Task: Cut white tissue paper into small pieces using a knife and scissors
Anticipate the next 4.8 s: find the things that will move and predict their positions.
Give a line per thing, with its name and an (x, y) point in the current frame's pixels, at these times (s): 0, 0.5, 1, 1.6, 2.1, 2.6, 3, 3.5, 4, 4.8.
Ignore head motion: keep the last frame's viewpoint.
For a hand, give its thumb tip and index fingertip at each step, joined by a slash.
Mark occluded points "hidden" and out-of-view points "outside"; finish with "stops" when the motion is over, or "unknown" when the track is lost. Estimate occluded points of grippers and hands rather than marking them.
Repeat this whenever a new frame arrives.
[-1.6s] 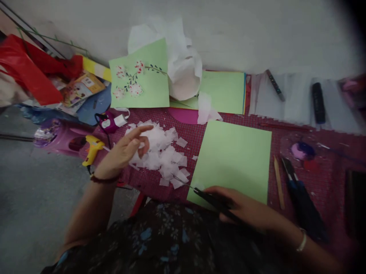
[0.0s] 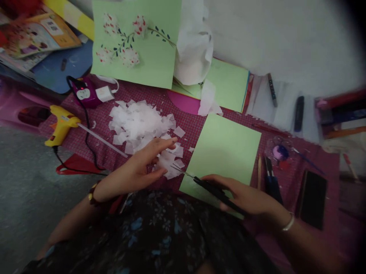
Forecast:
black-handled scissors: (208, 187) (203, 184) (202, 179) (201, 180) (194, 183) (194, 180) (195, 181) (198, 180) (197, 178) (201, 174)
small white tissue strip: hidden hidden (168, 153) (158, 154) (157, 170) (158, 170) (158, 172) (159, 171) (156, 172) (156, 161)
left hand: (163, 168)/(178, 141) (167, 170)/(188, 146) (168, 160)/(173, 139) (158, 161)/(161, 163) (162, 169)/(163, 174) (164, 169)/(165, 173) (165, 171)/(164, 178) (163, 173)/(166, 177) (164, 174)/(169, 174) (157, 164)/(154, 171)
right hand: (214, 210)/(198, 182) (208, 205)/(192, 181) (205, 196)/(194, 182) (203, 199)/(190, 176) (196, 202)/(185, 175) (196, 199)/(185, 174) (196, 200)/(185, 175) (200, 193)/(189, 172) (200, 190)/(188, 170) (202, 193)/(191, 167)

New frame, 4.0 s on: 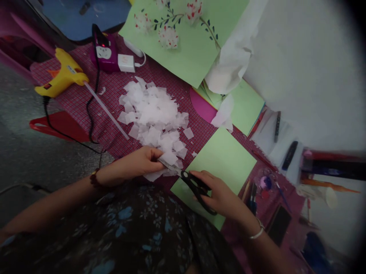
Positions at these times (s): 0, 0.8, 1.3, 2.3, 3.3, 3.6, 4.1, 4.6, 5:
black-handled scissors: (193, 183) (199, 181) (192, 182) (207, 185) (210, 177) (211, 178) (212, 176) (211, 175) (211, 171)
small white tissue strip: (158, 166) (162, 155) (163, 154) hidden hidden hidden hidden hidden hidden
pile of white tissue scraps: (154, 120) (154, 120) (154, 120) (154, 120) (167, 120) (161, 120) (159, 117) (156, 110) (153, 118)
left hand: (167, 170)/(171, 172) (162, 158)/(156, 164) (165, 161)/(161, 165) (162, 123)/(168, 100) (168, 159)/(189, 151) (177, 179)/(179, 179) (171, 124)/(171, 126) (186, 155)/(185, 157) (178, 145)/(187, 136)
right hand: (193, 196)/(187, 173) (196, 200)/(191, 171) (188, 198)/(184, 173) (221, 199)/(200, 187) (227, 191)/(203, 179) (225, 190)/(203, 177) (226, 188)/(203, 175) (226, 188)/(195, 172) (223, 187)/(202, 178)

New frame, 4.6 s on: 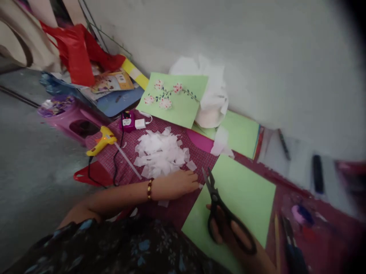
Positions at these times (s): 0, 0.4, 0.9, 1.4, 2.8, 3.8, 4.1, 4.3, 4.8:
black-handled scissors: (221, 210) (219, 205) (225, 207) (225, 208) (249, 140) stops
white tissue sheet: (221, 143) (221, 143) (221, 143) (221, 143) (221, 143) (221, 143) (220, 144) (225, 145) (233, 189)
pile of white tissue scraps: (161, 153) (159, 160) (159, 165) (153, 152) (160, 160) stops
left hand: (191, 189)/(191, 192) (180, 181)/(186, 172) (168, 226)/(178, 217) (153, 184)/(154, 186) (168, 156)/(167, 159) (214, 155)/(214, 152) (216, 160)/(214, 159) (222, 151)/(220, 157) (228, 189)/(240, 185)
right hand: (233, 224)/(202, 207) (231, 223)/(210, 214) (236, 225)/(214, 211) (233, 220)/(213, 203) (233, 197)/(227, 189) (225, 190)/(219, 184) (223, 192)/(217, 187) (225, 191)/(220, 187) (284, 216)/(252, 202)

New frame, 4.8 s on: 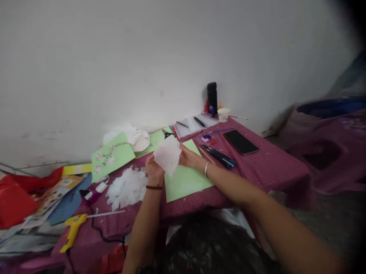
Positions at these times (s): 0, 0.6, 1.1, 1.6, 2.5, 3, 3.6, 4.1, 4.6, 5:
black-handled scissors: (168, 135) (168, 135) (168, 135) (168, 135) (170, 134) (188, 129) (156, 187) (144, 184) (149, 182) (152, 183)
white tissue sheet: (168, 155) (166, 161) (168, 160) (176, 163) (172, 165) stops
small white tissue piece: hidden hidden hidden hidden hidden (182, 167) (123, 187) (122, 188) (126, 189) (125, 184)
left hand: (156, 155)/(159, 149) (154, 155)/(158, 153) (149, 154)/(161, 149) (161, 156)/(153, 150) (179, 177)/(177, 174) (183, 171)/(179, 172) (123, 189)/(119, 193) (122, 190)/(119, 195) (126, 191)/(126, 194) (125, 184)/(125, 187)
right hand: (178, 142)/(171, 150) (175, 158)/(173, 159) (176, 157)/(175, 156) (184, 157)/(183, 155) (171, 137)/(170, 136) (190, 137)/(187, 128) (160, 194)/(153, 187) (145, 188)/(144, 186) (148, 184)/(148, 185) (152, 183)/(151, 186)

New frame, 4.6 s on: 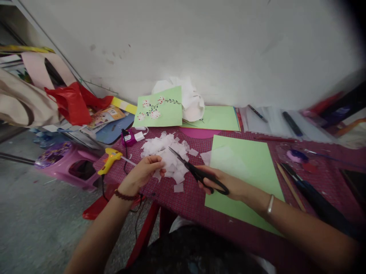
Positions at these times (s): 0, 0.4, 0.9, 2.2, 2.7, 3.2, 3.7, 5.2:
left hand: (166, 164)/(163, 165) (167, 155)/(164, 157) (171, 159)/(168, 162) (168, 161)/(167, 166) (171, 164)/(172, 168) (168, 162)/(167, 165) (168, 160)/(166, 164) (165, 155)/(160, 157)
right hand: (201, 180)/(190, 170) (207, 182)/(193, 174) (199, 182)/(189, 174) (202, 178)/(195, 185) (198, 178)/(194, 184) (195, 176)/(193, 182) (195, 175)/(192, 181) (198, 171)/(195, 181)

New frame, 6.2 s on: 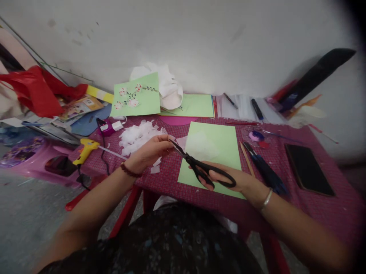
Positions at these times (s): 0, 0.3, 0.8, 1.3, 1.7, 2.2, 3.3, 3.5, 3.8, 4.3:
black-handled scissors: (198, 166) (220, 146) (223, 135) (223, 131) (206, 112) (203, 113) stops
white tissue sheet: (197, 146) (197, 146) (197, 146) (174, 133) (200, 172) (195, 176) (204, 148) (199, 150) (201, 174) (208, 178)
left hand: (177, 145)/(175, 144) (154, 150)/(152, 151) (184, 142)/(183, 130) (178, 147)/(190, 132) (185, 188)/(206, 185) (178, 181)/(183, 181) (193, 139)/(193, 141) (193, 166)/(195, 168) (221, 206)/(219, 192) (200, 206)/(204, 189)
right hand: (210, 174)/(200, 179) (218, 154)/(214, 145) (224, 144)/(226, 134) (224, 139)/(224, 129) (207, 119)/(210, 115) (205, 132)/(201, 128) (221, 144)/(219, 145) (217, 169)/(211, 154) (223, 188)/(216, 186) (231, 201)/(221, 193)

